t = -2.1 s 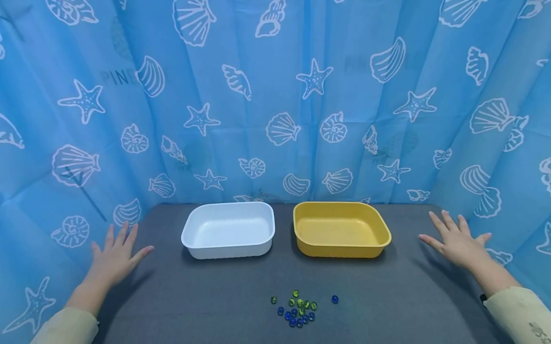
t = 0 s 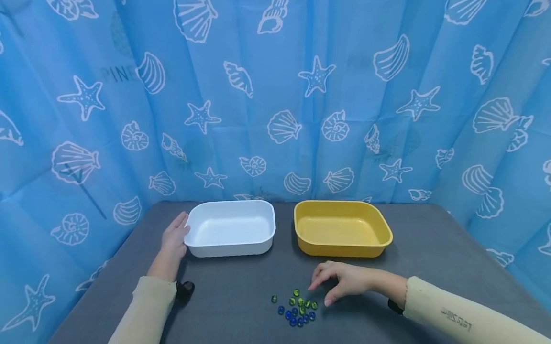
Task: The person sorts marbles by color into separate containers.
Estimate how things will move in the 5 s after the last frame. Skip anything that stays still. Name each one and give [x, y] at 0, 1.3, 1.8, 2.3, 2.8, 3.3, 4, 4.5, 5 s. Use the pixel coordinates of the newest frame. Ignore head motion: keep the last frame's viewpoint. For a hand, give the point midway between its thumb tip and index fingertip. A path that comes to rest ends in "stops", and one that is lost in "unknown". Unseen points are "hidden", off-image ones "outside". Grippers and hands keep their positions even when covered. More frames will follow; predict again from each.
green glass marble: [314, 305] [311, 291] [296, 262] [283, 239] [265, 222] [249, 215] [242, 226] [243, 234] [237, 240]
right hand: [325, 295] [315, 292] [301, 264] [287, 241] [270, 222] [253, 215] [247, 227] [248, 233] [246, 212]

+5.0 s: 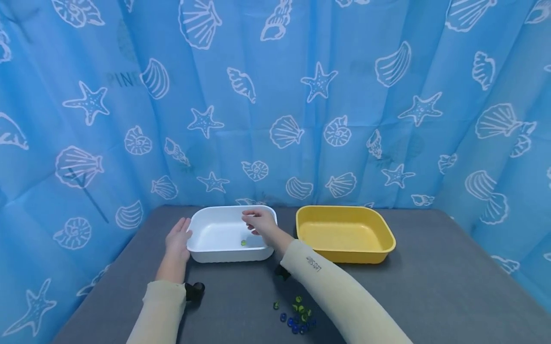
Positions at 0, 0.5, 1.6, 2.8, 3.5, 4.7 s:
green glass marble: [299, 299] [299, 299] [299, 299] [289, 278] [278, 242] [241, 235]
right hand: [248, 216] [267, 235] [301, 294] [294, 278] [283, 243] [245, 235]

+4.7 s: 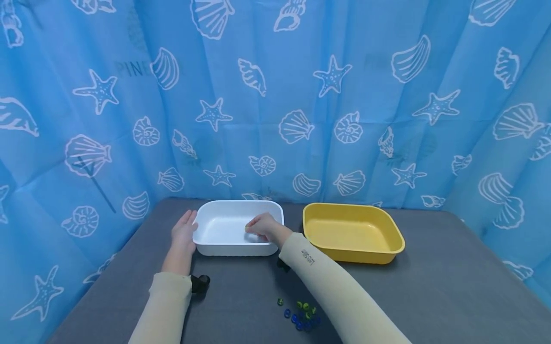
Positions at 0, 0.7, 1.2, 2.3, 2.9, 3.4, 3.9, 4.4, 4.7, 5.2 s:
green glass marble: [281, 302] [281, 302] [281, 302] [281, 302] [282, 302] [281, 301] [280, 288] [274, 250] [267, 232] [255, 217]
right hand: [251, 230] [253, 222] [259, 222] [285, 291] [286, 302] [285, 299] [286, 287] [278, 250] [271, 233] [259, 217]

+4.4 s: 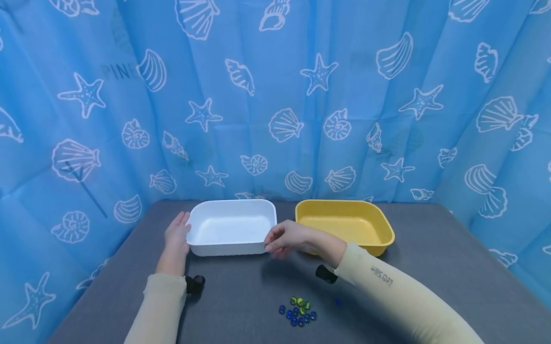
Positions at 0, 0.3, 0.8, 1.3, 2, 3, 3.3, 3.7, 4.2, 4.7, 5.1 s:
green glass marble: [266, 247] [259, 230] [247, 216] [242, 221] hidden [243, 219] stops
right hand: [271, 248] [263, 231] [251, 216] [247, 222] [251, 226] [257, 224] [269, 237] [289, 273] [315, 298] [313, 303] [310, 300]

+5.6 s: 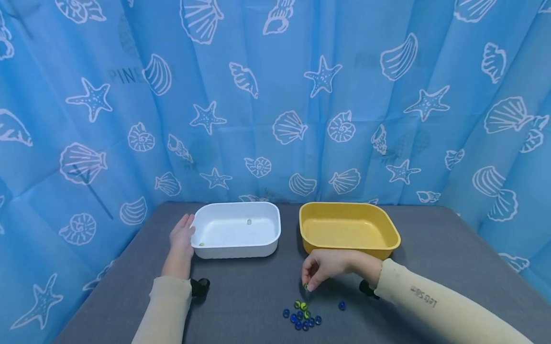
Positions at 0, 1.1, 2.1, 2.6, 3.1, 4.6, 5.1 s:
green glass marble: [307, 287] [268, 222] [249, 217] [251, 223] hidden [253, 221] [253, 221]
right hand: [311, 288] [272, 223] [254, 217] [257, 223] [257, 225] [277, 227] [285, 234]

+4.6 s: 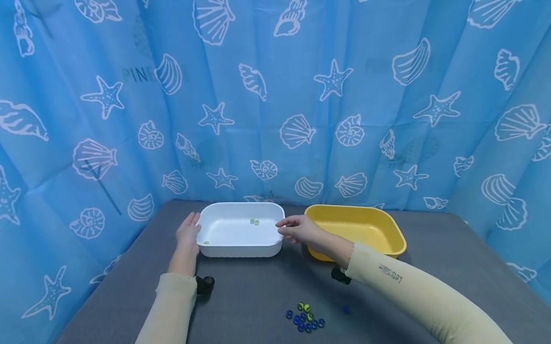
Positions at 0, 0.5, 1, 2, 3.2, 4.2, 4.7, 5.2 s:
green glass marble: [307, 308] [307, 308] [307, 308] [307, 308] [307, 307] [295, 274] [277, 234] [269, 215]
right hand: [283, 228] [291, 236] [294, 242] [311, 293] [312, 305] [300, 277] [281, 236] [272, 217]

